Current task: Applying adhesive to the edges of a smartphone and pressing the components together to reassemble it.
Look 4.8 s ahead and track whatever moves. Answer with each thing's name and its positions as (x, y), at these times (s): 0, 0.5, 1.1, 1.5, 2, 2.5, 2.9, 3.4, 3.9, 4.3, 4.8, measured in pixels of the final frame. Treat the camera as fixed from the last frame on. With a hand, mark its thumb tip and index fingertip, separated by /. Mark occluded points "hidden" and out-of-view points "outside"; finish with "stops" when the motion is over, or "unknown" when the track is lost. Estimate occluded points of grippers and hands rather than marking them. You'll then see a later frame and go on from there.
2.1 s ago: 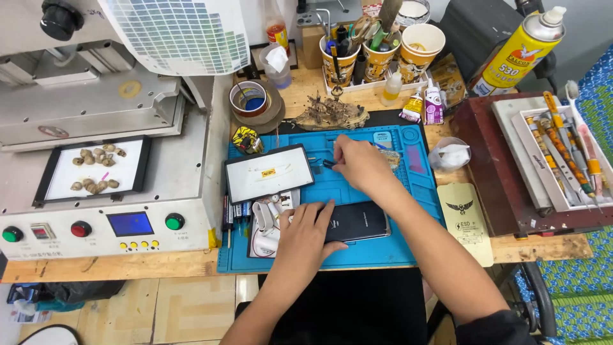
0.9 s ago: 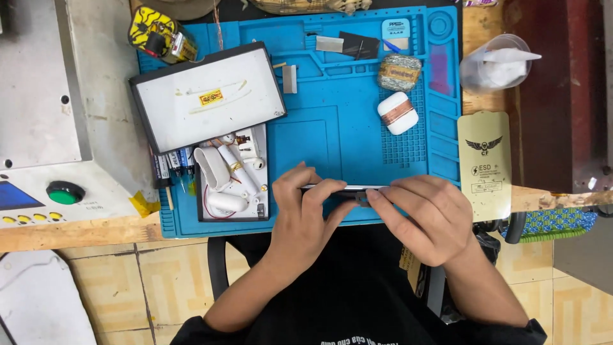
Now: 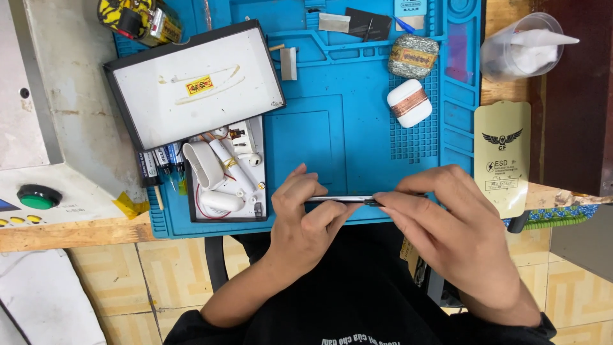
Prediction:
black smartphone: (358, 200) (362, 208) (361, 201) (360, 203) (351, 205) (350, 209) (350, 211) (366, 197) (363, 193) (368, 195) (369, 190)
dark razor blade: (372, 202) (373, 210) (371, 202) (371, 206) (370, 209) (368, 214) (380, 220) (379, 199) (380, 172) (387, 177) (386, 172)
left hand: (360, 202)/(335, 206) (342, 199)/(349, 211) (362, 205)/(351, 206) (368, 208)/(352, 209) (374, 209)/(355, 213) (368, 214)/(346, 221) (358, 216)/(310, 214) (361, 202)/(326, 184) (362, 189)/(336, 177) (370, 204)/(338, 181) (369, 199)/(341, 175)
right hand: (384, 211)/(380, 195) (386, 217)/(379, 204) (384, 210)/(377, 197) (384, 215)/(375, 203) (383, 216)/(376, 207) (381, 223)/(375, 212) (386, 231)/(379, 204) (408, 228)/(420, 176) outside outside outside

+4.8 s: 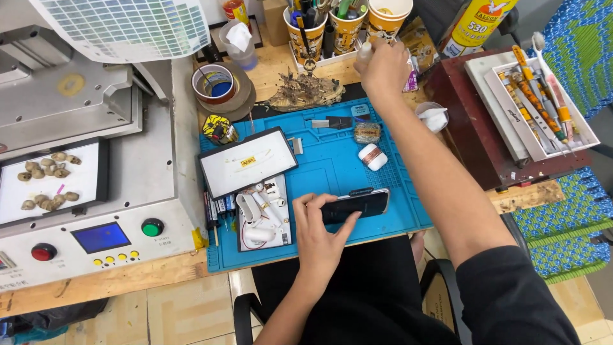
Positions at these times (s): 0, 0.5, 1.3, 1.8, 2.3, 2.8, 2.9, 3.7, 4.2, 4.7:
dark razor blade: (361, 192) (360, 194) (363, 196) (362, 196) (361, 200) (361, 203) stops
small needle-tip squeeze bottle with yellow band: (365, 58) (424, 213) (398, 220) (421, 131) (364, 68) (359, 69) (359, 69) (359, 69) (359, 69) hidden
left hand: (356, 214)/(333, 197) (355, 215)/(329, 199) (356, 215)/(332, 202) (357, 216)/(335, 203) (354, 219)/(338, 206) (355, 218)/(340, 208) (355, 218)/(340, 208) (354, 218)/(341, 209) (357, 218)/(346, 213) (360, 219)/(348, 215)
right hand: (358, 62)/(373, 43) (400, 226)/(424, 202) (382, 233)/(402, 208) (400, 137)/(419, 114) (357, 76)/(372, 47) (363, 117)/(362, 115) (357, 122)/(356, 120) (367, 204)/(360, 195) (365, 208)/(360, 203) (363, 207)/(365, 205)

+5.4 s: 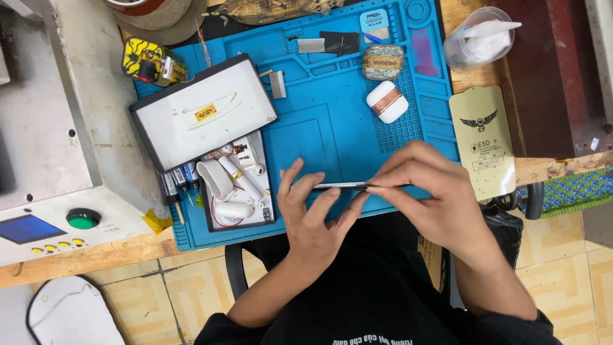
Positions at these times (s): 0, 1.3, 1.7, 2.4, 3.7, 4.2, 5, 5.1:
black smartphone: (362, 187) (365, 186) (360, 187) (359, 186) (368, 201) (364, 197) stops
dark razor blade: (364, 186) (352, 183) (351, 189) (339, 186) (358, 189) stops
small needle-tip squeeze bottle with yellow band: hidden hidden hidden hidden outside (440, 262) (416, 239) (415, 239)
left hand: (362, 194)/(334, 194) (361, 194)/(325, 198) (358, 195)/(322, 199) (359, 194)/(320, 198) (354, 196)/(349, 183) (340, 194)/(343, 183) stops
right hand: (372, 193)/(368, 185) (357, 189)/(363, 191) (361, 193)/(358, 186) (348, 190)/(353, 191) outside (422, 250)/(422, 211) (393, 232)/(408, 193) (394, 231)/(409, 192)

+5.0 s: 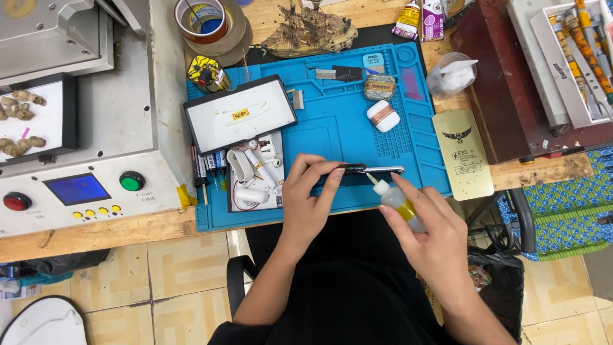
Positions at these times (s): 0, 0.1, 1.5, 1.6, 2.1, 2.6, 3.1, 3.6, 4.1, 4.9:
black smartphone: (360, 175) (360, 175) (355, 175) (349, 177) (353, 178) (350, 178) (360, 174) (357, 170) (361, 175) (368, 197)
dark razor blade: (352, 168) (352, 167) (354, 170) (350, 172) (346, 173) (344, 167) (369, 144) (337, 122) stops
small needle-tip squeeze bottle with yellow band: (400, 205) (400, 205) (379, 19) stops
left hand: (339, 171)/(342, 164) (339, 172)/(343, 165) (348, 174)/(343, 164) (353, 181)/(334, 162) (355, 186)/(334, 177) (356, 180)/(329, 175) (356, 179)/(343, 175) (354, 180)/(345, 167) (362, 185)/(345, 177) (361, 200)/(347, 195)
right hand: (383, 211)/(395, 176) (384, 210)/(395, 176) (362, 176)/(357, 166) (361, 175)/(354, 169) (354, 177)/(353, 172) (357, 167)/(350, 165) (377, 149)/(373, 146) (348, 98)/(338, 97) (409, 74)/(406, 65) (407, 59)/(404, 57)

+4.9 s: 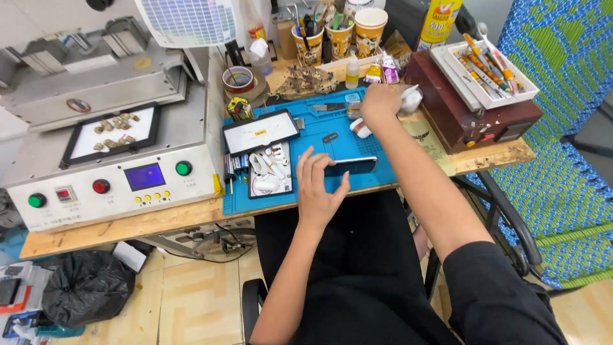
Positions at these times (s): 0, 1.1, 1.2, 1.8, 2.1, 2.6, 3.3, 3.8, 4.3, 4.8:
thin purple plastic film: hidden hidden hidden hidden (377, 100) (380, 101) (390, 105) (370, 158) (357, 155) (379, 136)
right hand: (377, 99)/(376, 99) (373, 102)/(369, 103) (372, 98)/(369, 98) (379, 104)/(378, 97) (372, 93)/(372, 91) (382, 98)/(388, 88) (398, 100)/(400, 100) (358, 163)/(356, 159) (356, 156)/(357, 154) (381, 132)/(385, 132)

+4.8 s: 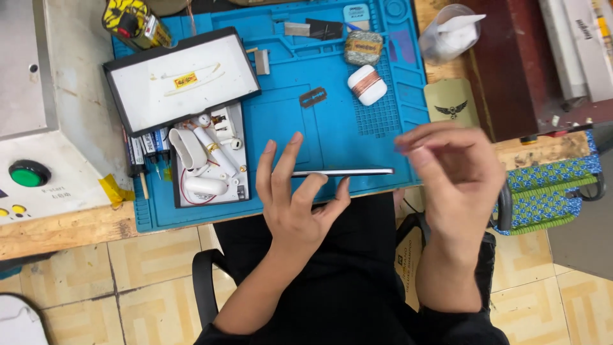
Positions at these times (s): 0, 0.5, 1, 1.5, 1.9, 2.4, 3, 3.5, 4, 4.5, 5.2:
black smartphone: (343, 172) (343, 180) (341, 182) (344, 184) (343, 182) (344, 186) (348, 187) (335, 174) (343, 178) (334, 189) (327, 198)
thin purple plastic film: (406, 146) (397, 39) (385, 37) (395, 42) (403, 47) (397, 41) (396, 36) (446, 68) (394, 161) (377, 173) (329, 202)
left hand: (347, 174)/(322, 180) (344, 184)/(321, 189) (338, 187)/(320, 192) (337, 189)/(323, 195) (333, 188)/(322, 193) (338, 191)/(323, 196) (343, 190)/(326, 197) (363, 178)/(321, 171) (369, 180)/(324, 179) (352, 187)/(310, 195) (351, 187)/(309, 191)
right hand: (413, 145)/(422, 147) (400, 36)/outside (401, 60)/(404, 52) (404, 51)/(399, 51) (420, 35)/(416, 23) (404, 67)/(401, 25) (405, 64)/(440, 58) (460, 48)/(457, 52) (402, 150)/(394, 150) (388, 166)/(382, 167) (334, 194)/(330, 195)

